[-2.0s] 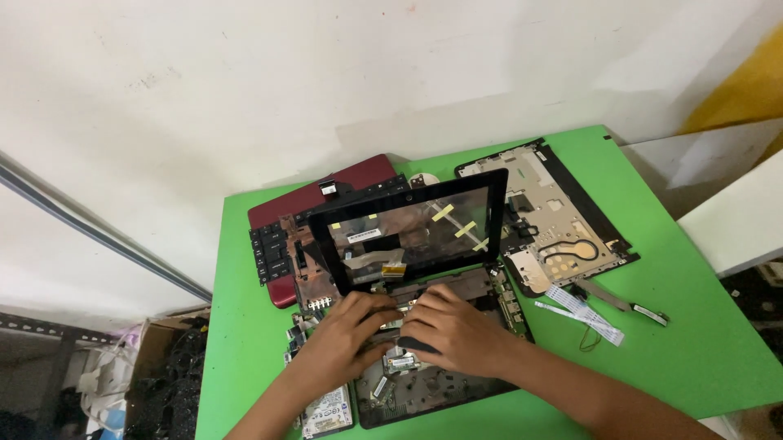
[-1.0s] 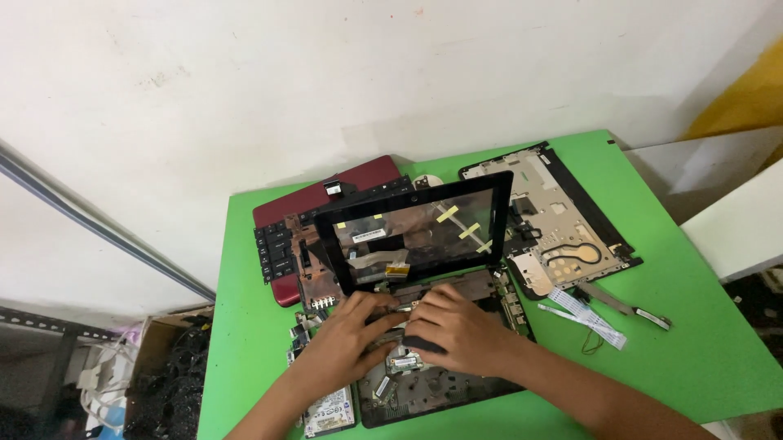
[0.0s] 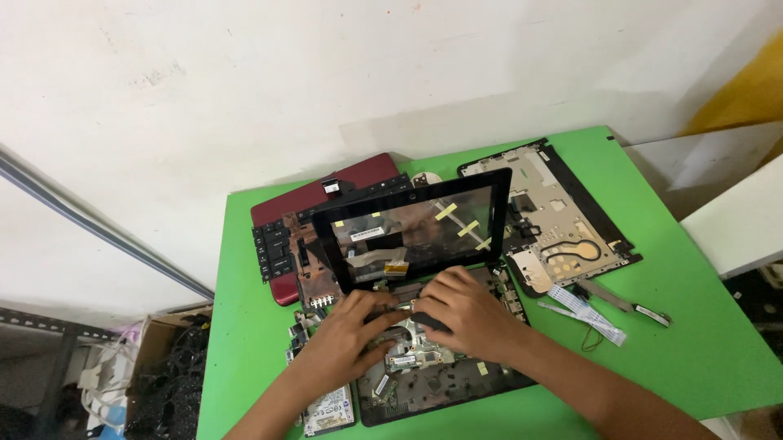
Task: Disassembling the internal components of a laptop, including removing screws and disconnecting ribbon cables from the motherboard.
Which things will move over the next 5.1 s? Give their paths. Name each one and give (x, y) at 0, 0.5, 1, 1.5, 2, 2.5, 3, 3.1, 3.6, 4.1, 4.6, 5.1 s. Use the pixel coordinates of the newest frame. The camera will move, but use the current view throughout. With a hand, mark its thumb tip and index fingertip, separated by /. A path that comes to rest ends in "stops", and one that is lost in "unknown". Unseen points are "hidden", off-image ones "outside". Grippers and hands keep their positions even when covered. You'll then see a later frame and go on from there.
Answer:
black-handled screwdriver: (428, 323) (431, 318) (434, 314) (434, 317) (440, 323) (445, 322) (472, 286) (470, 288) (460, 308) (456, 310) (434, 320) (439, 319)
left hand: (397, 343)/(407, 313) (398, 342)/(406, 314) (399, 342)/(408, 313) (398, 342)/(407, 313) (395, 339)/(404, 318) (392, 341)/(401, 318) (392, 339)/(402, 318) (392, 339)/(403, 318) (384, 329)/(402, 315) (390, 334)/(405, 318) (398, 337)/(405, 319) (409, 347)/(415, 326)
right hand: (420, 325)/(416, 309) (421, 320)/(423, 307) (427, 316)/(425, 301) (425, 326)/(427, 306) (433, 326)/(428, 312) (432, 324)/(428, 311) (454, 284)/(453, 275) (452, 286)/(449, 277) (448, 306)/(444, 295) (444, 312)/(441, 299) (428, 318)/(418, 310) (429, 319)/(424, 307)

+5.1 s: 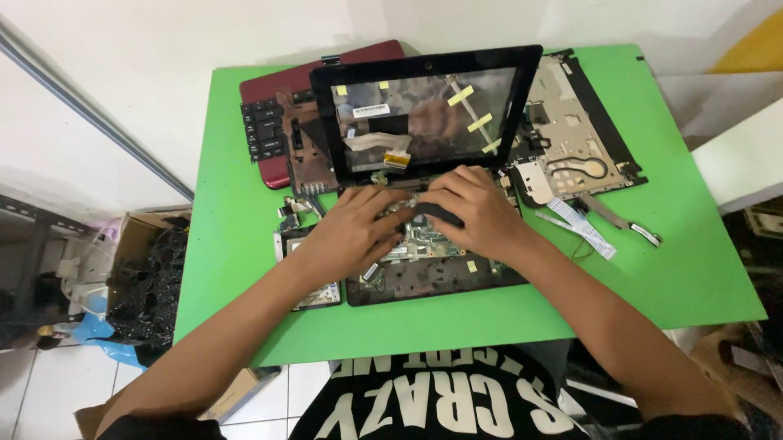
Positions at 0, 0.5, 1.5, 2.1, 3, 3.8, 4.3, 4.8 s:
black-handled screwdriver: (437, 214) (437, 214) (438, 207) (450, 207) (458, 194) (458, 205) (465, 205) (463, 201)
left hand: (403, 237)/(412, 217) (403, 231)/(409, 217) (402, 231)/(416, 206) (399, 233)/(414, 207) (395, 223)/(415, 205) (414, 225)/(423, 203) stops
right hand: (426, 214)/(423, 201) (428, 211)/(425, 205) (431, 207)/(427, 197) (439, 208)/(437, 199) (448, 196)/(446, 184) (447, 207)/(446, 195) (452, 207)/(452, 196) (449, 204)/(446, 191)

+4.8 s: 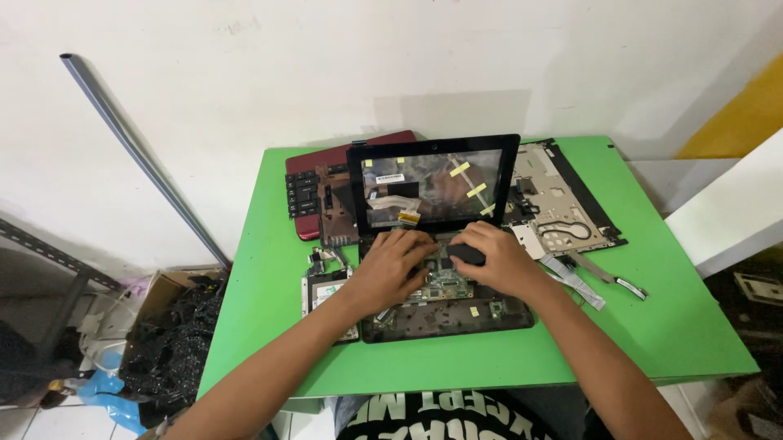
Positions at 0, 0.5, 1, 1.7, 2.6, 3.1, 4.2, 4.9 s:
black-handled screwdriver: (465, 254) (474, 254) (481, 249) (490, 260) (483, 266) (477, 272) (483, 258) (480, 268)
left hand: (427, 271)/(435, 254) (429, 271)/(435, 253) (428, 266)/(436, 250) (429, 261)/(437, 238) (432, 270)/(440, 247) stops
right hand: (453, 256)/(451, 246) (463, 262)/(460, 253) (467, 254)/(465, 243) (479, 268)/(468, 255) (471, 272)/(464, 260) (466, 278)/(460, 268) (472, 264)/(470, 254) (469, 275)/(464, 263)

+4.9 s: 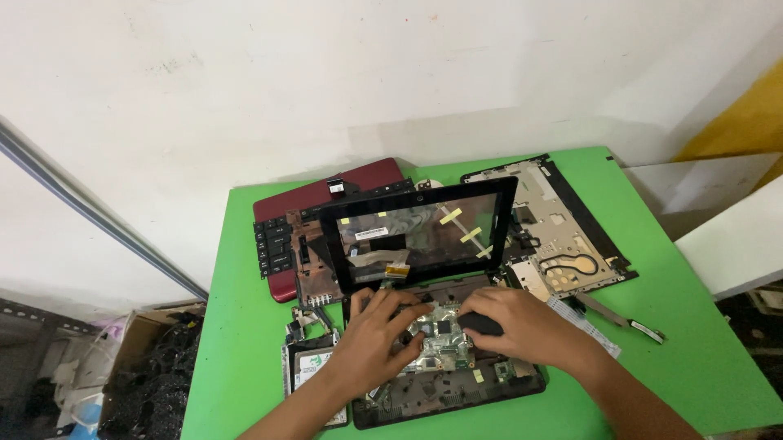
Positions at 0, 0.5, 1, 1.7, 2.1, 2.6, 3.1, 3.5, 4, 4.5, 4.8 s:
black-handled screwdriver: (478, 324) (477, 343) (471, 341) (468, 331) (465, 332) (464, 345) (466, 333) (466, 320) (450, 328) (440, 332) (437, 332)
right hand: (468, 334)/(460, 317) (469, 356)/(464, 344) (459, 352)/(458, 336) (457, 342)/(455, 324) (455, 342)/(453, 324) (456, 356)/(453, 340) (455, 344)/(456, 328) (453, 327)/(451, 309) (437, 333)/(436, 313) (427, 339)/(428, 318) (423, 338)/(426, 320)

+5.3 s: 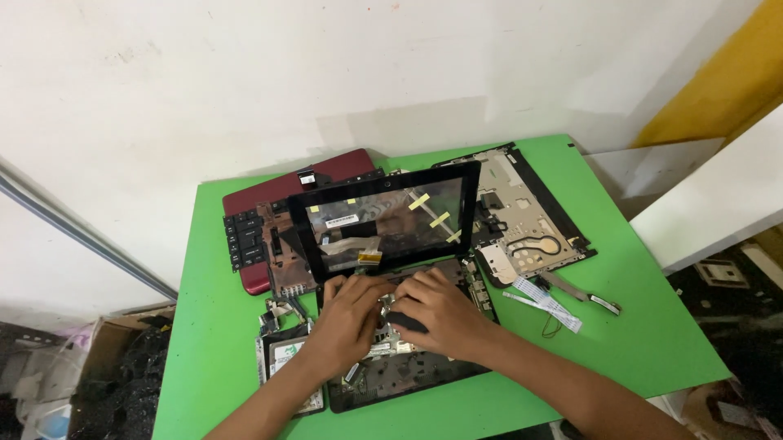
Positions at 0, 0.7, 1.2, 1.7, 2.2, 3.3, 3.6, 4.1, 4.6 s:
black-handled screwdriver: (406, 323) (410, 315) (397, 323) (408, 321) (413, 325) (422, 321) stops
left hand: (376, 305)/(395, 293) (384, 321)/(400, 289) (380, 321)/(397, 291) (382, 317)/(398, 293) (383, 316)/(397, 292) (381, 314)/(396, 294) (386, 321)/(396, 311) (394, 326)/(390, 330) (394, 324)/(405, 324)
right hand: (392, 327)/(394, 309) (396, 317)/(396, 300) (386, 325)/(390, 315) (395, 322)/(396, 313) (399, 329)/(401, 317) (409, 326)/(410, 314) stops

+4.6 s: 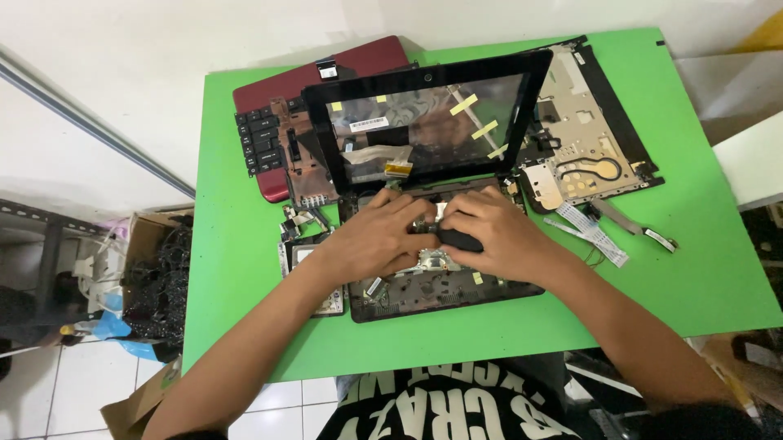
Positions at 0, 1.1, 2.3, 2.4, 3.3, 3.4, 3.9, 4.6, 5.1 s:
black-handled screwdriver: (459, 240) (461, 237) (467, 239) (466, 239) (470, 231) (474, 220) (464, 222) (470, 224) (463, 237)
left hand: (424, 244)/(437, 244) (415, 243)/(433, 244) (441, 229)/(414, 239) (439, 229)/(415, 239) (423, 227)/(419, 224) (409, 223)/(411, 223) (416, 246)/(420, 229) (414, 239)/(422, 236) (406, 245)/(417, 250)
right hand: (442, 245)/(445, 234) (444, 251)/(449, 236) (444, 253)/(449, 238) (442, 252)/(445, 235) (451, 248)/(451, 237) (452, 237)/(450, 228) (448, 225)/(452, 213) (455, 226)/(458, 214) (448, 239)/(447, 228)

